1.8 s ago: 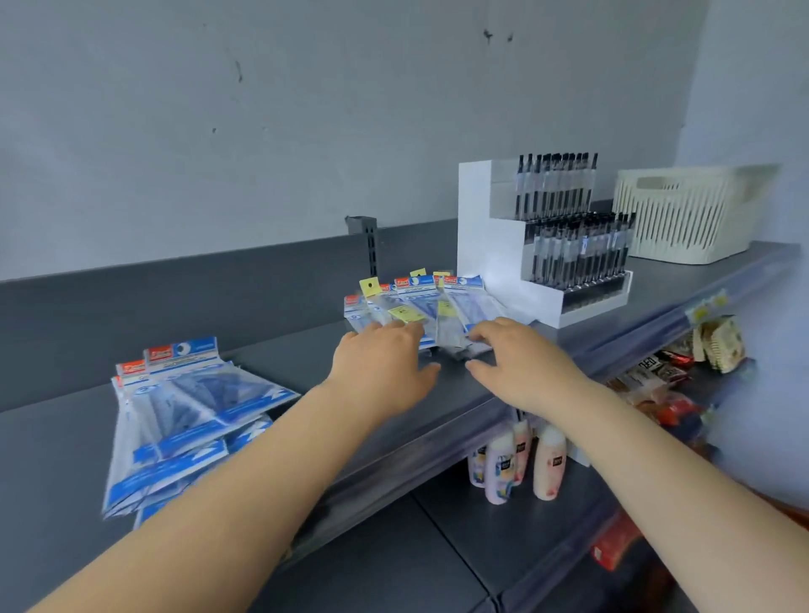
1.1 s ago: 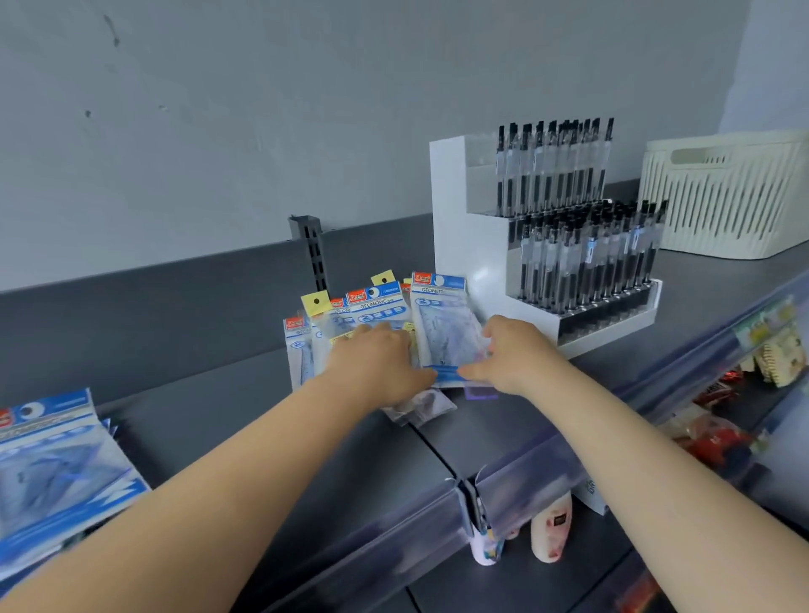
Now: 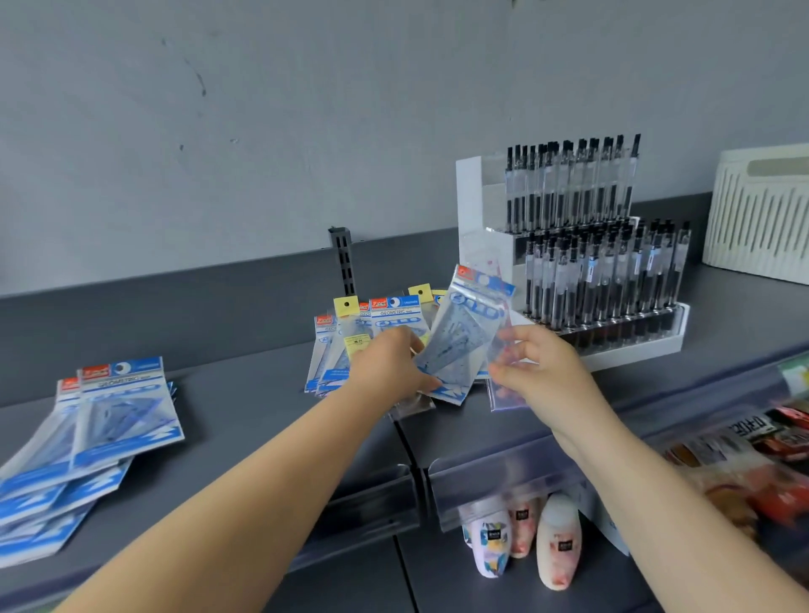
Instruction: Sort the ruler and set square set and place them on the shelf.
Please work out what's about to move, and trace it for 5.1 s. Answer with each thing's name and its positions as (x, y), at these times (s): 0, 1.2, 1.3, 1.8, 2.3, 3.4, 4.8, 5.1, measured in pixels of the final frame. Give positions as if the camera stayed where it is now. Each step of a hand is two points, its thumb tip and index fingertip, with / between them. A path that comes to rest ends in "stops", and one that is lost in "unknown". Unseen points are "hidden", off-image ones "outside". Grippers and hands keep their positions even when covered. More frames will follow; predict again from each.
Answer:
blue set square pack: (463, 335) (116, 412) stops
purple ruler in clear sleeve: (498, 326) (80, 390) (47, 397) outside outside outside stops
clear ruler with yellow label: hidden (424, 343) (424, 343) (424, 343) (424, 343) (424, 343) (424, 343) (371, 341)
left hand: (439, 382)/(419, 353) outside outside outside outside outside (405, 361)/(396, 339) (365, 367)/(345, 357)
right hand: (489, 364)/(490, 334) (49, 438)/(45, 407) (12, 444)/(13, 412) outside outside outside (427, 363)/(442, 341) (382, 361)/(408, 354)

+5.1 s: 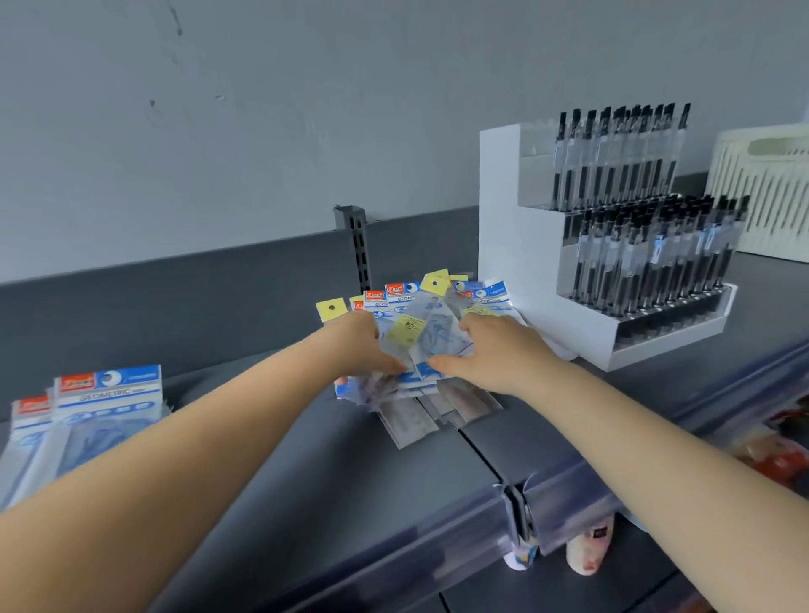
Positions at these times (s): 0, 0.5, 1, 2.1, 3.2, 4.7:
clear ruler with yellow label: (404, 335) (382, 341) (350, 331) outside outside hidden
blue set square pack: (439, 334) (449, 357) (457, 344) (7, 502) (68, 465) (68, 465)
left hand: (403, 365)/(380, 354) (369, 372)/(369, 371) (332, 385)/(346, 373) outside outside (337, 479)/(332, 400)
right hand: (426, 357)/(452, 348) (466, 419)/(473, 334) (501, 362)/(489, 349) outside outside (388, 492)/(412, 419)

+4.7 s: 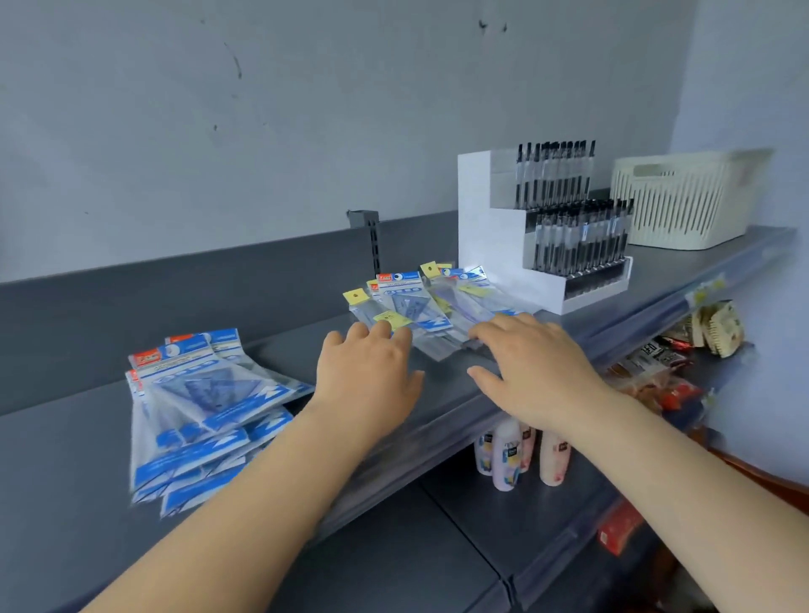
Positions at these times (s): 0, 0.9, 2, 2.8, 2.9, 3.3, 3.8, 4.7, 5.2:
clear ruler with yellow label: (397, 325) (397, 325) (441, 319) (457, 302) (457, 300) (449, 291) (323, 329) outside outside
blue set square pack: (411, 303) (411, 303) (411, 303) (415, 314) (410, 316) (368, 277) (257, 372) stops
left hand: (426, 358)/(408, 321) (414, 331)/(412, 314) (444, 320)/(425, 303) (421, 318)/(386, 311) (409, 321)/(375, 312) (332, 292)/(350, 291) (126, 391)/(115, 370) outside outside
right hand: (461, 356)/(462, 324) (435, 329)/(445, 318) (460, 306)/(451, 294) (463, 296)/(453, 281) (463, 294)/(454, 278) (458, 293)/(451, 277) (339, 331)/(330, 313) outside outside

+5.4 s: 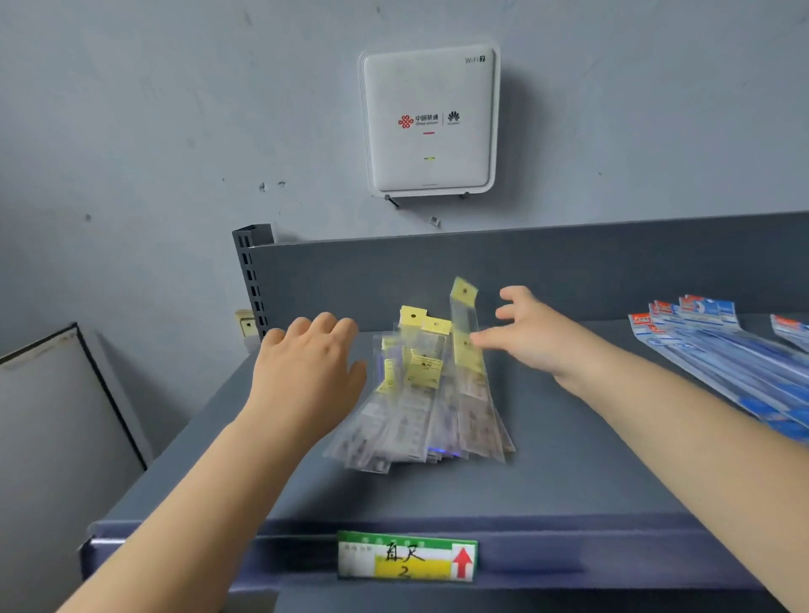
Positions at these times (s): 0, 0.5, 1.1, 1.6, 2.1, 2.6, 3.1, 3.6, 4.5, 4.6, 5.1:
wide clear ruler with yellow label: outside outside outside outside outside outside outside outside (722, 298) (686, 305) (567, 365)
purple ruler in clear sleeve: hidden hidden hidden hidden hidden hidden outside outside (723, 304) (681, 316) (473, 344)
left hand: (365, 347)/(351, 324) (530, 343)/(519, 311) outside outside outside outside outside outside (721, 354)/(722, 337) (681, 367)/(681, 352) (492, 411)/(477, 399)
right hand: (465, 332)/(488, 291) (596, 341)/(605, 316) outside outside outside outside outside outside outside/(804, 315) (781, 357)/(759, 326) (633, 437)/(618, 399)

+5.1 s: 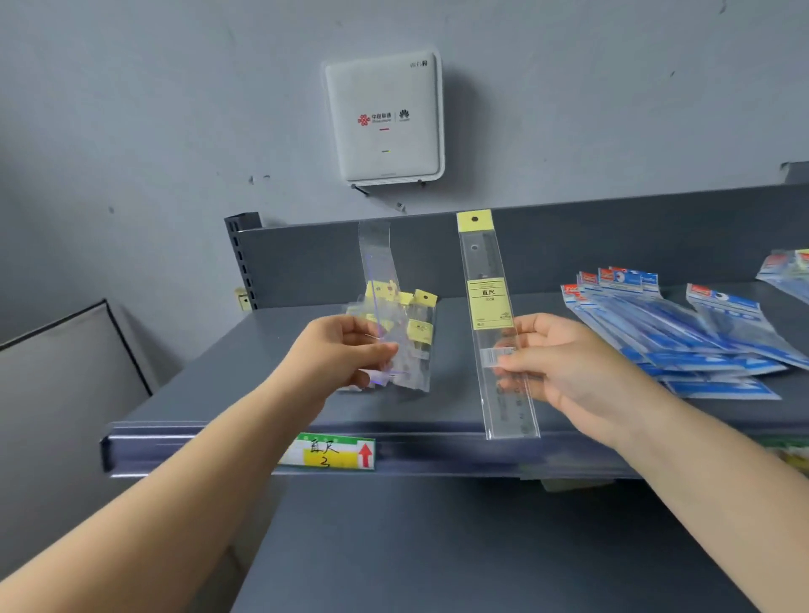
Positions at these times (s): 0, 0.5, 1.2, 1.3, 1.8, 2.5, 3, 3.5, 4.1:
wide clear ruler with yellow label: (493, 325) (420, 280) hidden hidden hidden hidden hidden hidden hidden
purple ruler in clear sleeve: (383, 297) (350, 342) hidden hidden hidden hidden hidden hidden hidden
left hand: (396, 347)/(388, 340) (315, 311)/(315, 305) (508, 298)/(499, 269) (570, 300)/(558, 269) outside outside outside outside outside
right hand: (494, 363)/(485, 335) (380, 300)/(395, 278) (579, 291)/(574, 271) (647, 294)/(635, 268) outside outside outside outside outside

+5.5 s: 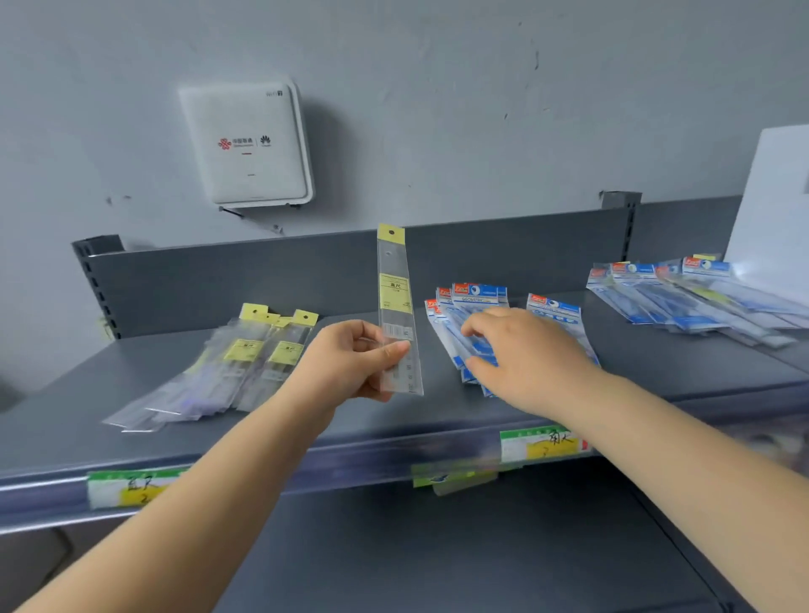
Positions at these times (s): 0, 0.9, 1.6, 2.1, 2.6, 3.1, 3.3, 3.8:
clear ruler with yellow label: (397, 310) (168, 359) (213, 360) hidden hidden hidden hidden hidden
blue set square pack: (670, 298) (670, 298) (670, 298) (670, 298) (670, 298) (670, 298) (670, 297) (647, 294)
clear ruler in clear sleeve: hidden hidden hidden hidden (716, 288) (706, 296) (699, 291) (703, 266)
left hand: (406, 343)/(395, 347) (180, 342)/(162, 325) (377, 345)/(367, 314) (625, 351)/(596, 321) (690, 317)/(666, 295) (677, 312)/(645, 300) (687, 312)/(636, 304) (648, 312)/(616, 299)
right hand: (464, 343)/(457, 320) (236, 360)/(248, 337) (417, 342)/(423, 322) (656, 341)/(648, 313) (724, 319)/(720, 303) (684, 314)/(695, 299) (696, 296)/(701, 287) (704, 266)/(697, 263)

